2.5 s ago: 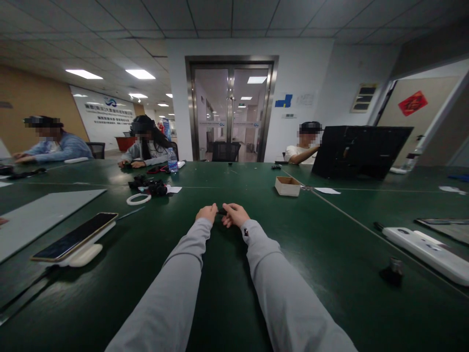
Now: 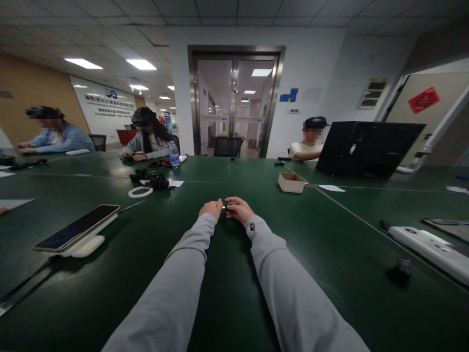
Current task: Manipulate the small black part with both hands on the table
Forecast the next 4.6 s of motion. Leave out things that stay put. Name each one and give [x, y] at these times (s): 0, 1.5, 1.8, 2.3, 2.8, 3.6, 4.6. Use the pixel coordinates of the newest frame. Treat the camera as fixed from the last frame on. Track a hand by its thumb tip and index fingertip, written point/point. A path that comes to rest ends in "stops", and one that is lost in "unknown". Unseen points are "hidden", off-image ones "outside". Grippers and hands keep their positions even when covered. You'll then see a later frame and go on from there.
left hand: [220, 200]/[221, 209] [221, 200]/[221, 210] [221, 200]/[222, 210] [220, 200]/[220, 209] [225, 201]/[225, 202] [227, 207]/[228, 204] [229, 208]/[230, 203]

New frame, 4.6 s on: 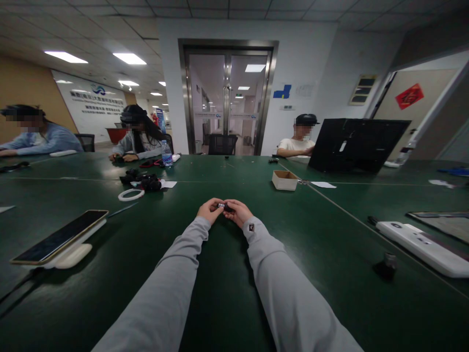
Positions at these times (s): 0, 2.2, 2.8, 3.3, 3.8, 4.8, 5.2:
small black plastic part: [225, 206] hidden [55, 283] stops
small black plastic part: [389, 263] [263, 210] [225, 210] [228, 207] [226, 209] stops
left hand: [223, 209]/[223, 204] [105, 241]/[79, 231] [222, 207]/[223, 205] [222, 208]/[223, 204] [222, 207]/[221, 205] [220, 204]/[220, 210] [220, 203]/[219, 212]
right hand: [227, 204]/[225, 202] [258, 215]/[258, 211] [218, 209]/[219, 207] [225, 212]/[224, 205] [228, 208]/[228, 202] stops

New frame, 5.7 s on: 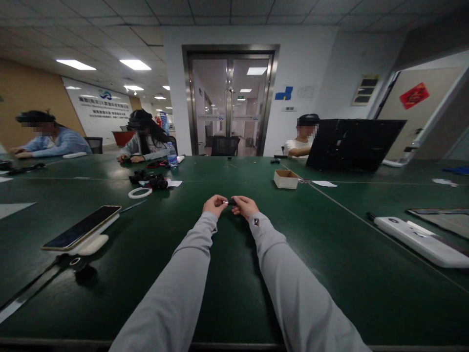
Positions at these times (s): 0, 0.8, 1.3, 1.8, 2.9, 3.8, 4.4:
left hand: [227, 205]/[226, 201] [225, 200]/[225, 199] [226, 202]/[224, 197] [224, 204]/[224, 197] [225, 199]/[224, 212] stops

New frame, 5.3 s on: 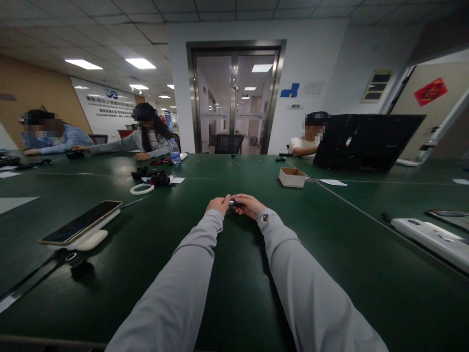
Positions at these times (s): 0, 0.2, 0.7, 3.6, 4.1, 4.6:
small black plastic part: [75, 261] [75, 261] [75, 261] [220, 201] stops
left hand: [229, 196]/[228, 209] [230, 195]/[229, 209] [230, 194]/[228, 209] [220, 205]/[222, 201] [220, 201]/[218, 199] [222, 197]/[218, 196]

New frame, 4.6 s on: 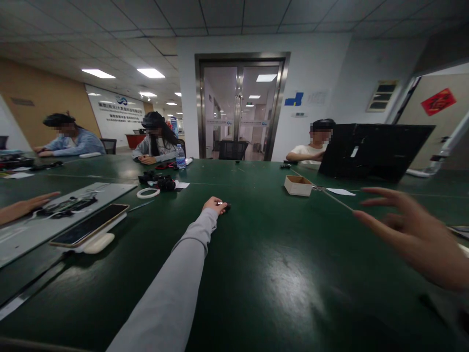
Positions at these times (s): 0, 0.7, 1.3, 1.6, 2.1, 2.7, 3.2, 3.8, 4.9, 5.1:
small black plastic part: [224, 206] [232, 205] stops

